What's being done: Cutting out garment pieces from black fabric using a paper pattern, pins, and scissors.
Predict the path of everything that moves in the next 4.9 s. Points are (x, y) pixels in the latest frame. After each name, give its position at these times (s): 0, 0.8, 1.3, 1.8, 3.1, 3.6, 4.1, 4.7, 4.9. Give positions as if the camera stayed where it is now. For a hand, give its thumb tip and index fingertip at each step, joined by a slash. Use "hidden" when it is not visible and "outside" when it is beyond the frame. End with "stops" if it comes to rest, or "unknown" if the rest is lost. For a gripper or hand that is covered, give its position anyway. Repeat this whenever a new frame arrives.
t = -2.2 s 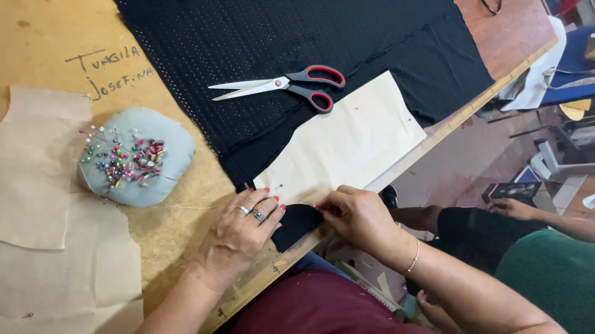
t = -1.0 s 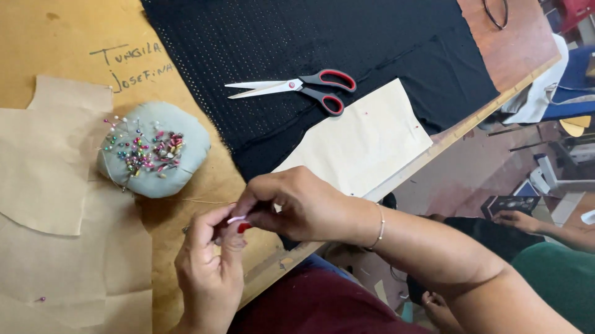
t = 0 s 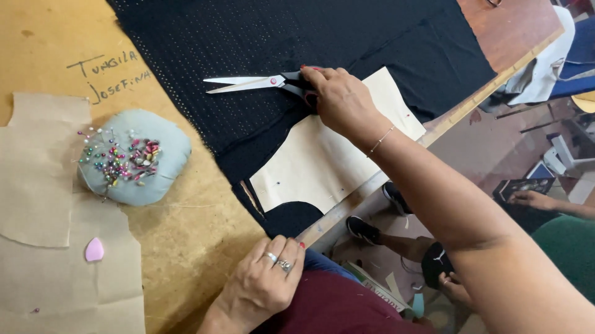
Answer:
scissors with red and black handles: (277, 81) (390, 258) (344, 232) (343, 227) (351, 211) (350, 208) (347, 195) (337, 187) (338, 184)
left hand: (297, 246)/(295, 248) (319, 219)/(313, 225) (317, 218)/(315, 215) (312, 219)/(309, 216) (304, 222)/(299, 219) (296, 223)/(296, 220) (292, 222)/(294, 221) (294, 222)/(291, 218) (292, 224)/(291, 217)
right hand: (314, 92)/(304, 70) (411, 293)/(398, 282) (364, 261)/(351, 259) (355, 257)/(357, 252) (365, 233)/(367, 227) (367, 235)/(368, 225) (364, 221)/(363, 200) (356, 212)/(354, 192) (360, 210)/(351, 188)

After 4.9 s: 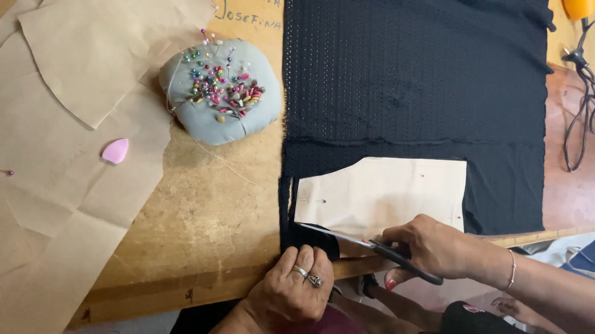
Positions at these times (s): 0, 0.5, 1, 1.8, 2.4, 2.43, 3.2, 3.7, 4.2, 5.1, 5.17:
scissors with red and black handles: (371, 245) (361, 240) (352, 235) (423, 284) outside outside (355, 321) (347, 323) (354, 332) (366, 310) (366, 310)
small black fabric scrap: hidden hidden hidden (228, 192) (227, 205) stops
left hand: (324, 263)/(322, 254) (324, 266)/(322, 252) (325, 264)/(321, 252) (260, 215)/(260, 213) (330, 267)/(322, 243) (327, 264)/(319, 247) (334, 256)/(330, 268) (334, 256)/(329, 270) (335, 251)/(328, 269) (324, 240)/(330, 241) (325, 239)/(329, 242)
right hand: (383, 286)/(377, 256) (376, 284)/(382, 256) (369, 279)/(378, 250) (437, 327)/(440, 313) outside outside outside outside outside outside outside

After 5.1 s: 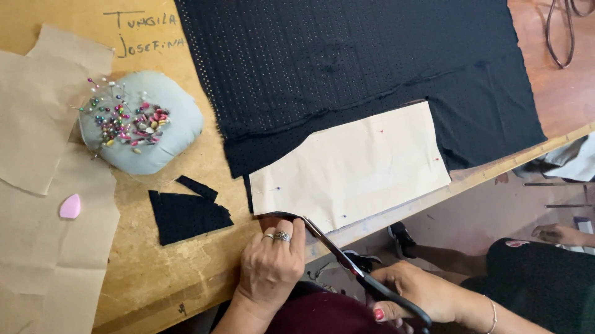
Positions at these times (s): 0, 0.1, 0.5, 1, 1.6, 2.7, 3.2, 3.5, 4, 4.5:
scissors with red and black handles: (358, 272) (358, 272) (363, 271) (361, 251) (357, 241) (462, 223) (515, 243) (435, 234) (155, 224) (150, 193)
left hand: (287, 219)/(295, 219) (288, 218)/(294, 220) (288, 217)/(292, 228) (292, 218)/(294, 220) (289, 220)/(292, 219) (114, 235)/(157, 208) (89, 250)/(78, 218) (219, 233)/(246, 215) (172, 260)/(159, 211) (229, 203)/(218, 181)
right hand: (371, 308)/(377, 305) (371, 307)/(377, 306) (373, 303)/(381, 302) (370, 283)/(384, 275) (368, 271)/(375, 265) (516, 250)/(469, 273) (572, 285)/(518, 289) (478, 322)/(426, 288) (310, 293)/(291, 253) (459, 148)/(457, 141)

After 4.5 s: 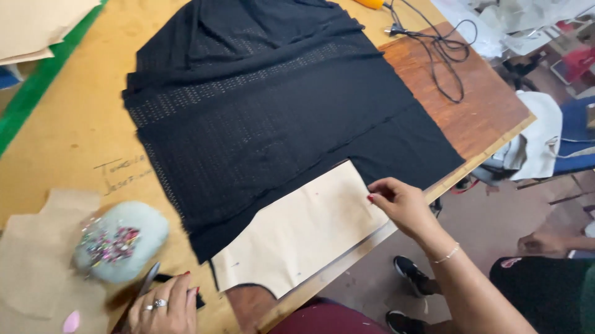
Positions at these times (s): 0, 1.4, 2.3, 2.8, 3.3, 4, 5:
paper pattern pinned to black fabric piece: (302, 227) (298, 245) (323, 239) (204, 197) (65, 173) stops
large black perforated fabric: (274, 116) (293, 118) (277, 62) (277, 62) (277, 62) (272, 62) (289, 105)
left hand: (195, 287)/(186, 272) (236, 263)/(214, 250) (252, 272)/(243, 272) (79, 242)/(39, 239) (180, 133)/(164, 107) (218, 54)/(200, 34) (240, 256)/(236, 243)
right hand: (371, 197)/(370, 191) (418, 169)/(409, 158) (366, 207)/(362, 178) (277, 121)/(262, 87) (317, 90)/(321, 65) (342, 65)/(342, 47) (430, 141)/(437, 139)

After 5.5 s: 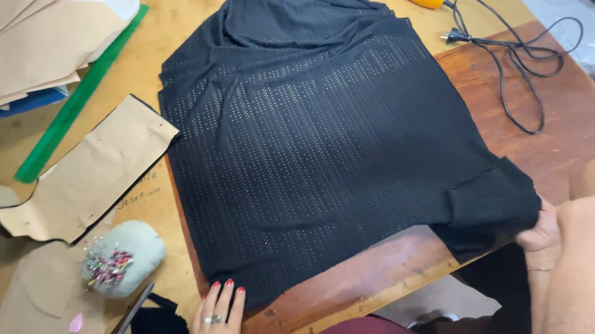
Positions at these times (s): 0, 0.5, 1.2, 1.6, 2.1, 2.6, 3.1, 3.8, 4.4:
large black perforated fabric: (316, 144) (328, 145) (309, 120) (308, 112) (321, 151) (319, 160) (326, 151) (314, 150) (303, 149)
left hand: (228, 305)/(241, 289) (204, 312)/(220, 302) (220, 233)/(197, 221) (221, 259)/(226, 253) (258, 309)/(245, 300) (237, 193)/(213, 174) (220, 197)/(196, 172) (219, 218)/(214, 220) (253, 230)/(239, 219)

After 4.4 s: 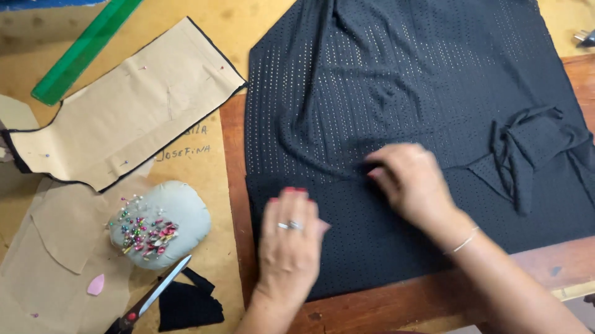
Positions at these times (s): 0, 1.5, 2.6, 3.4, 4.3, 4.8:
large black perforated fabric: (409, 139) (400, 146) (388, 127) stops
plain brown paper pattern: outside outside outside outside outside (376, 234)
left hand: (319, 220)/(306, 205) (347, 271)/(309, 211) outside outside unknown
right hand: (375, 171)/(373, 158) (498, 201)/(524, 168) (417, 188)/(432, 155) outside/(283, 325) outside/(518, 330) (459, 216)/(478, 183)

